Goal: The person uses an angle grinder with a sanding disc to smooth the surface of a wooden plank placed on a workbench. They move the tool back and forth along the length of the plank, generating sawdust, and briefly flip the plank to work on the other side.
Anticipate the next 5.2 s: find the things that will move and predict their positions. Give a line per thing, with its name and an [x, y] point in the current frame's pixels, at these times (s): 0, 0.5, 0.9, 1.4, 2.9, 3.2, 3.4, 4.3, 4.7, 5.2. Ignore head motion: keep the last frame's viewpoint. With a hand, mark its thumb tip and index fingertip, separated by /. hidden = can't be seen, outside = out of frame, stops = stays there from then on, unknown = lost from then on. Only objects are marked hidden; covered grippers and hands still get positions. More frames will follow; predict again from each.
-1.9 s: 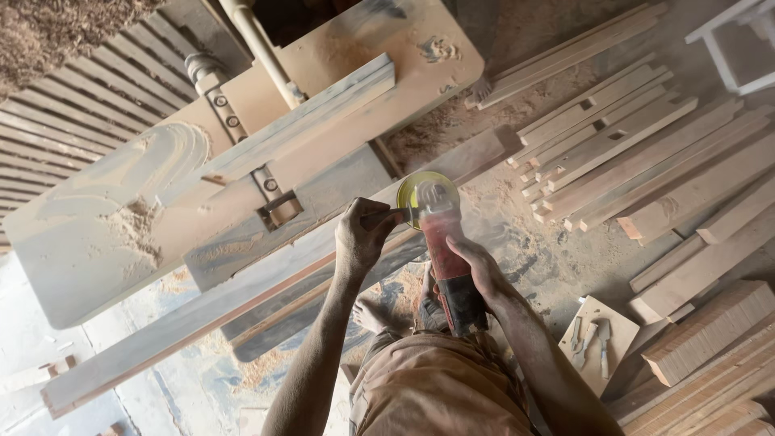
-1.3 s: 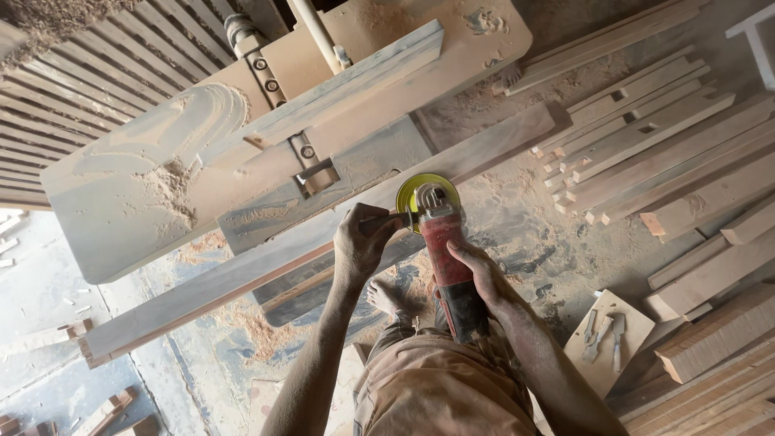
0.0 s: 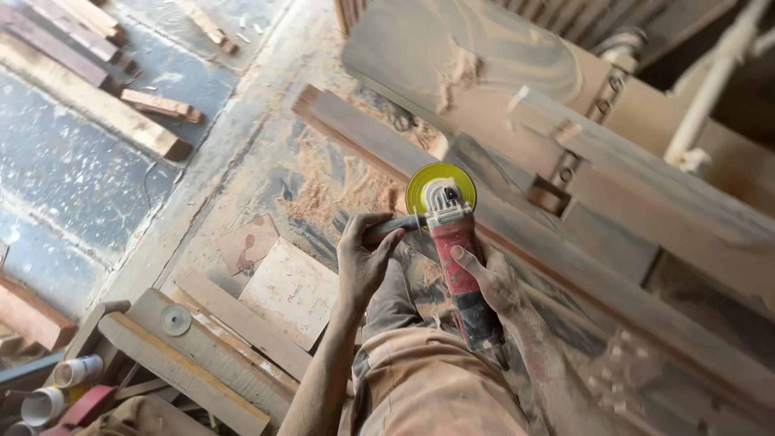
red angle grinder with yellow disc: [457, 248] [336, 148] [322, 136] [374, 167] [438, 202] [475, 229] [501, 245] [588, 306] [627, 329] [696, 363]
left hand: [399, 232]/[386, 216] [283, 135]/[278, 126] [270, 119]/[265, 110] [326, 153]/[320, 144] [390, 178]/[384, 172] [435, 198]/[428, 189] [462, 213]/[455, 202] [561, 263]/[555, 249] [610, 280]/[602, 266] [702, 312]/[696, 296]
right hand: [456, 248]/[451, 236] [329, 135]/[344, 153] [315, 126]/[336, 140] [370, 157]/[378, 170] [441, 196]/[439, 209] [480, 224]/[469, 231] [505, 242]/[490, 254] [593, 305]/[569, 302] [631, 329]/[605, 323] [703, 363]/[665, 352]

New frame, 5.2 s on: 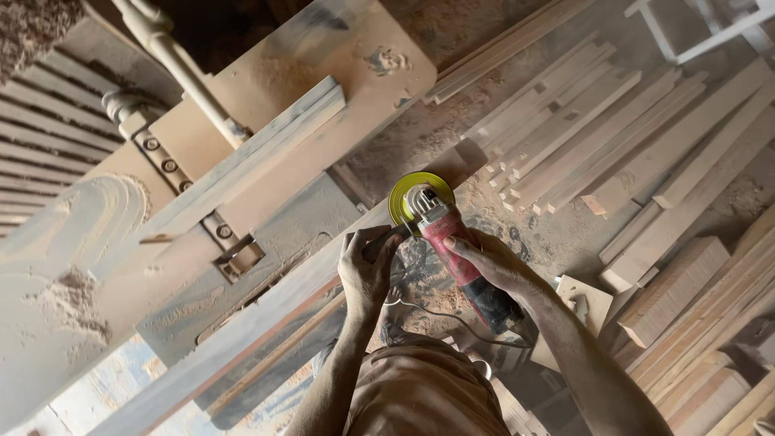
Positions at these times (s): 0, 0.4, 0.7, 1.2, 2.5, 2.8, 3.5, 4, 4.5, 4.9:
red angle grinder with yellow disc: [451, 246] [475, 211] [487, 202] [429, 232] [328, 350] [300, 368] [197, 431] [308, 359] [426, 269] [433, 235]
left hand: [397, 238]/[385, 230] [426, 192]/[415, 185] [445, 163]/[439, 152] [390, 184]/[384, 174] [271, 317]/[266, 304] [238, 342]/[234, 327] outside/[114, 430] [244, 345]/[237, 330] [377, 230]/[371, 218] [389, 195]/[383, 182]
right hand: [452, 242]/[449, 241] [475, 204]/[472, 207] [489, 189]/[478, 201] [440, 224]/[422, 219] [328, 350]/[321, 342] [297, 372]/[296, 358] outside/[194, 423] [299, 372]/[307, 353] [430, 271]/[422, 258] [431, 230]/[421, 220]

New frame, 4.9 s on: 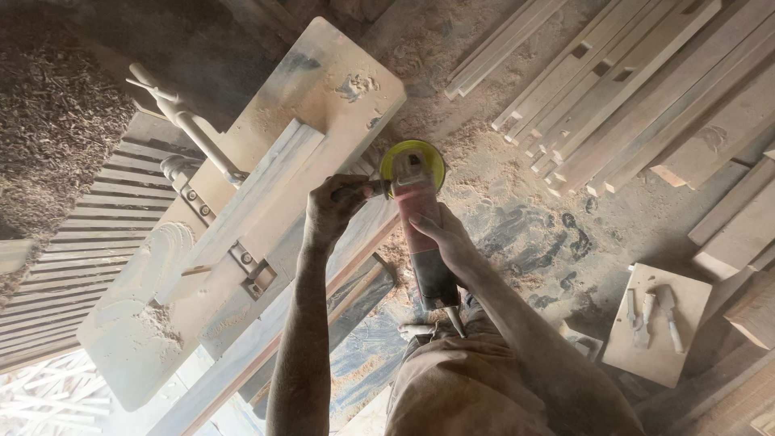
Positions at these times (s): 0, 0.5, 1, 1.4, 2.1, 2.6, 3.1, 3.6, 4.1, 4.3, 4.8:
red angle grinder with yellow disc: [420, 220] [394, 252] [363, 305] [302, 375] outside outside outside [273, 394] [338, 339] [346, 323] [361, 289]
left hand: [369, 191]/[365, 181] [340, 224]/[337, 216] [306, 287]/[301, 280] [251, 397]/[250, 388] outside outside outside [236, 432]/[236, 427] [291, 372]/[290, 369] [300, 354]/[298, 353] [310, 315]/[306, 312]
right hand: [412, 215]/[413, 210] [390, 247]/[390, 242] [350, 307]/[355, 300] [286, 388]/[302, 369] outside outside outside/[224, 431] [252, 402]/[278, 381] [324, 340]/[344, 324] [330, 326]/[349, 313] [344, 291]/[360, 280]

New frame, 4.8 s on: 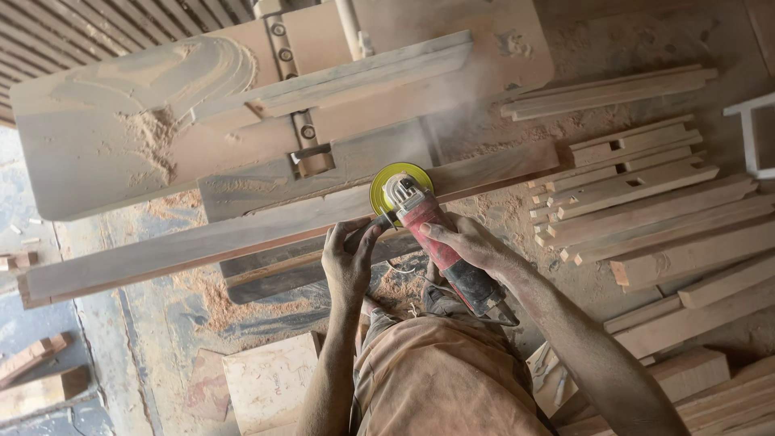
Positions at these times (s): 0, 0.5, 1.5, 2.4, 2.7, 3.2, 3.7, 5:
red angle grinder with yellow disc: [435, 235] [488, 224] [613, 203] [617, 246] [574, 258] [504, 225] [312, 254] [247, 248]
long wooden plank: [303, 219] [303, 219] [303, 219] [293, 208] [291, 194] [267, 210] [285, 211] [285, 211]
left hand: [375, 229]/[365, 223] [432, 206]/[422, 200] [577, 166]/[557, 159] [400, 179]/[401, 140] [375, 163]/[370, 142] [315, 231]/[290, 198] [245, 282]/[230, 273] [201, 261]/[192, 267]
right hand: [426, 227]/[425, 225] [484, 211]/[477, 214] [615, 191]/[598, 193] [611, 252]/[603, 243] [567, 266]/[567, 252] [490, 240]/[490, 228] [305, 252]/[326, 252] [225, 246]/[259, 241]

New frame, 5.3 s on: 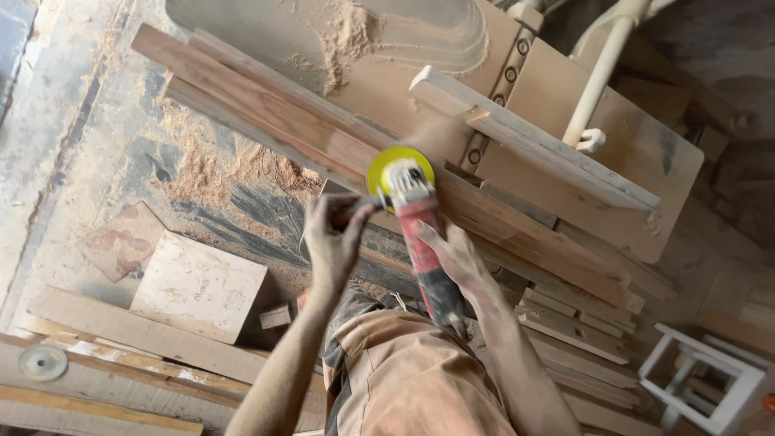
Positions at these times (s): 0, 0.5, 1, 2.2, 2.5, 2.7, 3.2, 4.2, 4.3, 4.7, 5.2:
red angle grinder with yellow disc: [419, 230] [550, 323] [627, 362] [657, 362] [609, 340] [579, 323] [482, 282] [656, 368] [669, 376] [716, 406] [657, 366]
left hand: [368, 209]/[352, 203] [518, 293]/[501, 280] [611, 329]/[593, 313] [642, 327]/[622, 310] [584, 306]/[564, 295] [550, 290]/[529, 279] [439, 259]/[425, 248] [639, 334]/[620, 317] [653, 340]/[634, 322] [715, 364]/[697, 341] [673, 319]/[658, 298]
right hand: [420, 224]/[420, 225] [550, 316]/[529, 314] [631, 357]/[605, 341] [665, 353]/[636, 346] [610, 328]/[589, 334] [583, 314]/[564, 322] [487, 283]/[475, 284] [664, 365]/[632, 350] [679, 373]/[646, 357] [731, 408]/[698, 388] [678, 363]/[635, 347]

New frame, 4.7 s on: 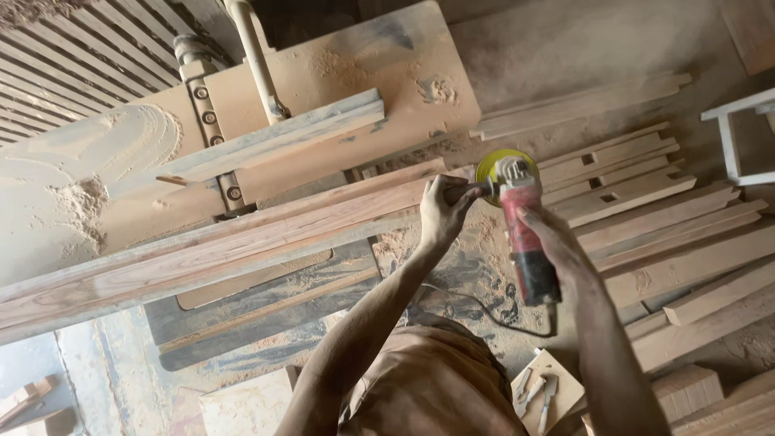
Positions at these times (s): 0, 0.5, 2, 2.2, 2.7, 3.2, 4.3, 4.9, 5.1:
red angle grinder with yellow disc: [522, 220] [434, 239] [89, 382] [49, 397] outside outside [21, 384] outside outside
left hand: [478, 192]/[460, 184] [394, 198]/[378, 191] [22, 381]/[15, 380] outside outside outside outside outside outside
right hand: [524, 214]/[519, 211] [438, 225]/[425, 234] [62, 381]/[82, 381] [18, 395]/[40, 396] outside outside [29, 362]/[69, 360] outside outside

